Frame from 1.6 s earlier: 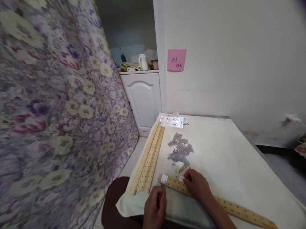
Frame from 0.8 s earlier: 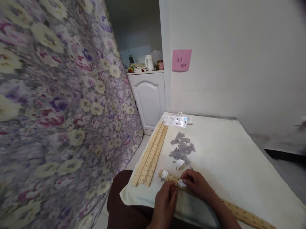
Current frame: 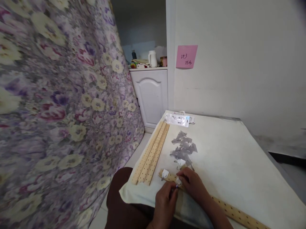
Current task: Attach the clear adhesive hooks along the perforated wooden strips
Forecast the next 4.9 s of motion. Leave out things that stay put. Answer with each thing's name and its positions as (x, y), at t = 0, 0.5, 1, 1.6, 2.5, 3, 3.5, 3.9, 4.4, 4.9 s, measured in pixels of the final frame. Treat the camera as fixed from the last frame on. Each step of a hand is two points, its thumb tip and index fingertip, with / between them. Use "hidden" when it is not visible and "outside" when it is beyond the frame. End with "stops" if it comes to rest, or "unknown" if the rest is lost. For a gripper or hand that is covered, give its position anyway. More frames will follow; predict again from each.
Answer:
white adhesive hook: (179, 182) (180, 181) (181, 181) (182, 181) (183, 180) (183, 180) (184, 189) (186, 189) (187, 187) (189, 185)
left hand: (176, 190)/(178, 189) (178, 190)/(179, 190) (178, 190)/(180, 190) (178, 190)/(180, 191) (178, 190)/(181, 190) (178, 191)/(179, 193) (177, 193)/(176, 195) (176, 190)/(176, 189) (180, 188)/(181, 190) (180, 189)/(182, 191)
right hand: (182, 178)/(178, 177) (183, 178)/(178, 178) (184, 181)/(178, 178) (185, 181)/(179, 177) (183, 183)/(179, 178) (183, 183)/(179, 178) (183, 182)/(180, 173) (188, 183)/(185, 177) stops

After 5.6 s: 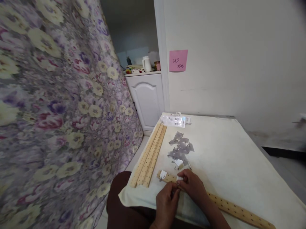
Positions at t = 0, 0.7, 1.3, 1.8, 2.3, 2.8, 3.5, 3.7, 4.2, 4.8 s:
perforated wooden strip: (210, 198) (210, 198) (210, 198) (203, 193) stops
white adhesive hook: (179, 179) (179, 179) (175, 172) stops
white adhesive hook: (181, 166) (181, 166) (181, 166) (181, 166) (181, 166) (181, 162) (202, 174) (205, 175) (204, 178) (194, 182)
left hand: (178, 189)/(179, 191) (176, 192)/(178, 191) (176, 195)/(175, 198) (176, 196)/(176, 201) (173, 179)/(175, 181) (178, 165)/(180, 166) (199, 177)/(201, 180) (203, 180)/(207, 183) (198, 175)/(198, 171) (194, 192)/(192, 195)
right hand: (181, 181)/(180, 177) (179, 181)/(179, 177) (196, 194)/(191, 185) (190, 189)/(188, 185) (194, 181)/(192, 176) (204, 177)/(201, 177) (205, 172)/(201, 172) (206, 173)/(206, 175) (208, 176)/(206, 176) (199, 180)/(195, 180)

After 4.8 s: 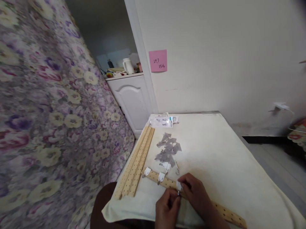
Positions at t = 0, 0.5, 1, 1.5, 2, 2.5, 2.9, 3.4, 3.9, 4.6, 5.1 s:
white adhesive hook: (177, 167) (177, 167) (177, 167) (177, 167) (177, 167) (177, 167) (177, 167) (177, 167) (176, 166) (186, 175) (191, 189)
left hand: (179, 197)/(178, 201) (172, 193)/(173, 196) (172, 194)/(173, 196) (173, 193)/(173, 195) (173, 193)/(173, 195) (172, 194)/(173, 197) (172, 195)/(172, 200) (171, 197)/(171, 198) (171, 196)/(171, 194) (174, 199)/(174, 197) (188, 203)/(189, 208)
right hand: (184, 184)/(180, 184) (179, 182)/(175, 183) (179, 185)/(174, 183) (180, 187)/(175, 183) (178, 187)/(174, 182) (176, 186)/(175, 183) (176, 186)/(175, 184) (182, 181)/(179, 179) (178, 169)/(178, 170) (185, 175)/(187, 179) (191, 192)/(192, 195)

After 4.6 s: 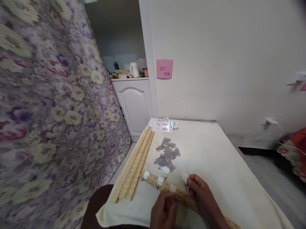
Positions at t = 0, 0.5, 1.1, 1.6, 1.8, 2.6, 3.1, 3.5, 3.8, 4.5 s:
white adhesive hook: (185, 180) (191, 195) (188, 195) (188, 196) stops
left hand: (175, 203)/(174, 202) (188, 208)/(189, 213) (186, 207)/(187, 211) (187, 207)/(188, 211) (188, 206)/(189, 210) (188, 208)/(189, 210) (188, 207)/(191, 212) (189, 208)/(191, 211) (189, 209)/(191, 212) (188, 212)/(191, 211)
right hand: (187, 179)/(188, 184) (192, 197)/(192, 200) (193, 200)/(188, 193) (194, 199)/(189, 194) (194, 199)/(189, 195) (193, 200)/(190, 194) (194, 200)/(190, 194) (194, 199)/(190, 195) (193, 198)/(192, 195) (193, 198)/(191, 193)

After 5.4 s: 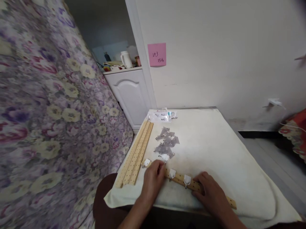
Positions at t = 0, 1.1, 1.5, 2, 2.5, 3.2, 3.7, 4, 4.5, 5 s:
white adhesive hook: (165, 157) (175, 155) (201, 179) (206, 182) stops
left hand: (164, 167)/(166, 169) (176, 154)/(175, 158) (202, 177)/(198, 180) (200, 200)/(199, 199) (201, 199)/(202, 197) (202, 197)/(204, 197) stops
right hand: (197, 191)/(194, 183) (199, 179)/(197, 176) (204, 175)/(204, 177) (208, 177)/(210, 182) (207, 180)/(206, 183) (208, 181)/(208, 184) (208, 183)/(208, 185) (207, 184)/(208, 184) (206, 185)/(208, 184) (206, 184)/(206, 180)

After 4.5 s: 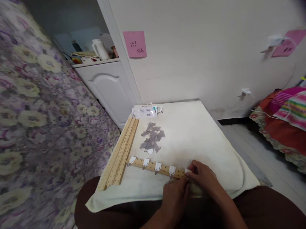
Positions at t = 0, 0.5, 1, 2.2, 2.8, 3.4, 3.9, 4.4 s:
white adhesive hook: (150, 151) (150, 151) (150, 151) (149, 151) (150, 150) (189, 161) (199, 164) (210, 176)
left hand: (187, 186)/(190, 183) (186, 187)/(189, 184) (184, 190)/(185, 195) (150, 152)/(151, 153) (150, 152)/(152, 151) (186, 163)/(186, 157) (196, 170)/(194, 161) (210, 193)/(214, 197)
right hand: (189, 173)/(191, 173) (188, 173)/(189, 169) (215, 156)/(213, 154) (206, 158)/(204, 158) (205, 159)/(204, 159) (196, 162)/(194, 160) (203, 161)/(201, 164) (209, 170)/(211, 176)

